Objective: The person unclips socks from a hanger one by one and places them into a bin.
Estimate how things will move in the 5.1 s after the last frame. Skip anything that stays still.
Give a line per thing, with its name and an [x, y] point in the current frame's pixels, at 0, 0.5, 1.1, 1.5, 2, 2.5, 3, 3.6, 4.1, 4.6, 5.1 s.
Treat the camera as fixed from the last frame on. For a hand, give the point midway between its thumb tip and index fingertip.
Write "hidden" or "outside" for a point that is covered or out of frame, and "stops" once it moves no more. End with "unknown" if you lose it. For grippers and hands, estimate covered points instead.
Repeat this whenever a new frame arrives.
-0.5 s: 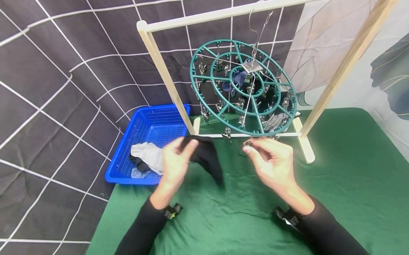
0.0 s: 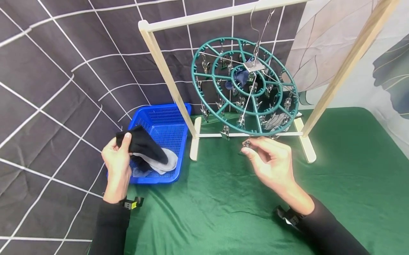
round teal clip hanger: [245, 86] [247, 85] [250, 82] [250, 82] [252, 82] [257, 80] [257, 81] [254, 82] [253, 81] [253, 82] hidden
black sock: [144, 145] [144, 152] [163, 148] stops
black sock: hidden hidden hidden hidden hidden [259, 156] [259, 156] [259, 156] [260, 168] [258, 172] hidden
left hand: [131, 134] [127, 143] [208, 137] [248, 128] [241, 125] [225, 120] [220, 119] [248, 159] [256, 158] [255, 160] unknown
right hand: [247, 147] [248, 148] [250, 148] [250, 148] [250, 149] [272, 135] [278, 130] [275, 130] [270, 133] [272, 142] unknown

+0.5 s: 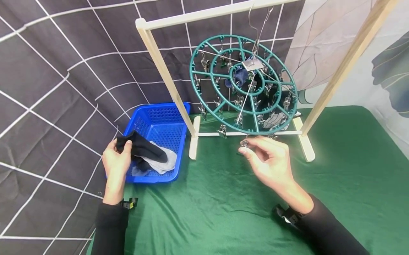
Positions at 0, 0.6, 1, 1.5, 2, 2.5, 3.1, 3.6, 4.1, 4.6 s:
round teal clip hanger: [244, 84] [247, 82] [247, 81] [249, 82] [253, 80] [254, 81] [251, 82] [249, 81] [250, 82] hidden
black sock: [143, 148] [155, 147] stops
black sock: hidden hidden hidden hidden [254, 156] [254, 156] [254, 156] [254, 167] [253, 171] hidden
left hand: [127, 139] [203, 136] [244, 127] [237, 124] [222, 119] [217, 118] [245, 157] [253, 157] [251, 159] unknown
right hand: [244, 148] [246, 147] [246, 147] [246, 148] [267, 135] [274, 130] [271, 130] [266, 133] [267, 142] unknown

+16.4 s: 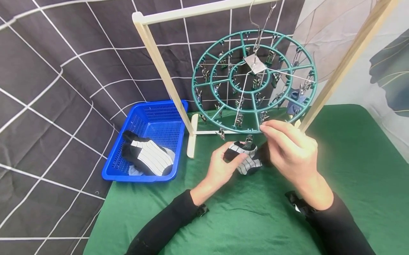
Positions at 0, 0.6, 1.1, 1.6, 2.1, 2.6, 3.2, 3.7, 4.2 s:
round teal clip hanger: [254, 81] [260, 80] [257, 80] [257, 84] [256, 84] [256, 84] [258, 82] [260, 83] [262, 84]
white striped sock with black trim: [245, 158] [247, 172] [248, 173] [236, 175] [158, 148] [142, 154] [163, 177] stops
left hand: [248, 151] [246, 154] [248, 156] [237, 155] [148, 131] [120, 138] [198, 142] [251, 133] [249, 132]
right hand: [269, 128] [270, 143] [252, 145] [251, 145] [250, 146] [249, 146] [249, 148] [251, 148] [254, 146]

